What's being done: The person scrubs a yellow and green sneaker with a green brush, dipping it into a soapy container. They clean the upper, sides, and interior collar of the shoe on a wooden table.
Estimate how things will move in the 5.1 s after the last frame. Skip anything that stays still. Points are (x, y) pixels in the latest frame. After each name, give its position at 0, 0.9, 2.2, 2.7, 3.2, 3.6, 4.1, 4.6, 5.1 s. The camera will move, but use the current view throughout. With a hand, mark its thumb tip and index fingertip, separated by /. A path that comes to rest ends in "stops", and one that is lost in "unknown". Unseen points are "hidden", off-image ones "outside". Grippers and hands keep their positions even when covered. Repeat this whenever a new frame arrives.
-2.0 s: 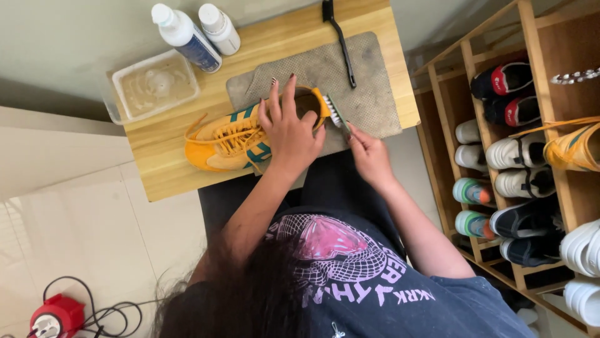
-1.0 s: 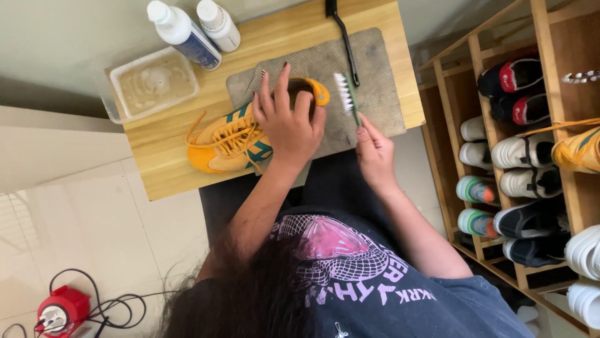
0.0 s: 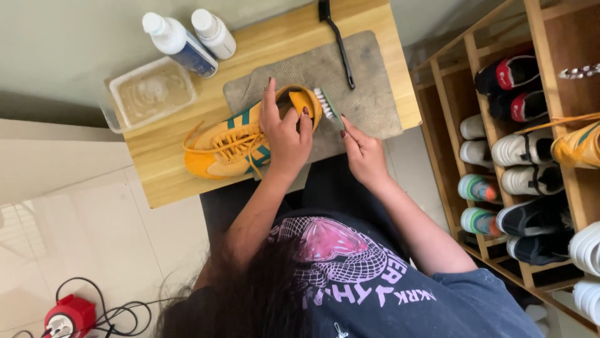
green brush with white bristles: (332, 112) (328, 109) (326, 120) (338, 88) (165, 116) (173, 99) (160, 99) (188, 99) (212, 79)
yellow sneaker with green stripes: (249, 138) (249, 138) (248, 139) (252, 145) (249, 141) (264, 140) (261, 143) (255, 145) (256, 144)
left hand: (302, 111)/(300, 121) (309, 110)/(309, 114) (289, 116)/(296, 126) (311, 116)/(312, 127) (302, 102)/(303, 110) (305, 96)/(308, 101) (304, 101)/(309, 104) (311, 106)/(314, 109) (314, 104)/(317, 107)
right hand: (345, 133)/(339, 116) (342, 135)/(338, 118) (339, 152)/(335, 133) (356, 118)/(350, 99) (192, 126)/(180, 114) (187, 109)/(188, 99) (183, 110)/(177, 98) (211, 109)/(203, 98) (260, 106)/(236, 83)

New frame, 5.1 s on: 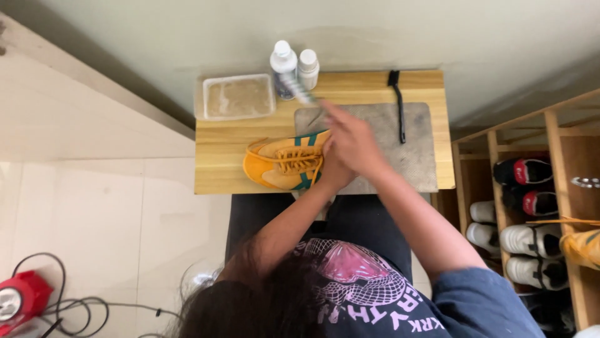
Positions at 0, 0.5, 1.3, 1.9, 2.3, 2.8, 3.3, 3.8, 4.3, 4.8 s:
green brush with white bristles: (304, 94) (397, 149) (384, 155) (382, 143) (380, 147) (379, 144) (380, 151) (382, 160) (380, 149) (377, 145)
left hand: (369, 139)/(367, 143) (357, 148)/(358, 146) (346, 147)/(346, 149) (347, 147)/(347, 152) (349, 146)/(350, 150) (349, 147)/(348, 152) (348, 146)/(348, 154) (347, 147)/(347, 156) (350, 145)/(348, 150) (345, 150)/(345, 153)
right hand: (334, 126)/(322, 102) (406, 177)/(406, 161) (389, 182)/(388, 165) (390, 171)/(388, 152) (387, 176)/(385, 158) (387, 172)/(384, 153) (385, 181)/(384, 163) (387, 185)/(388, 169) (388, 178)/(387, 159) (382, 175)/(381, 157)

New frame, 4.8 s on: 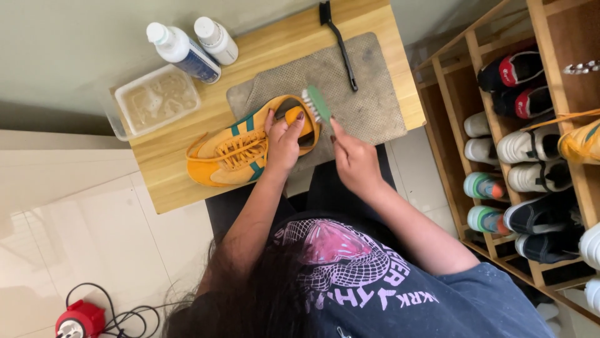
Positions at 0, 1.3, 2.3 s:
green brush with white bristles: (322, 109) (326, 116) (331, 128)
right hand: (337, 141)/(330, 121) (341, 149)/(335, 127) (343, 156)/(339, 136)

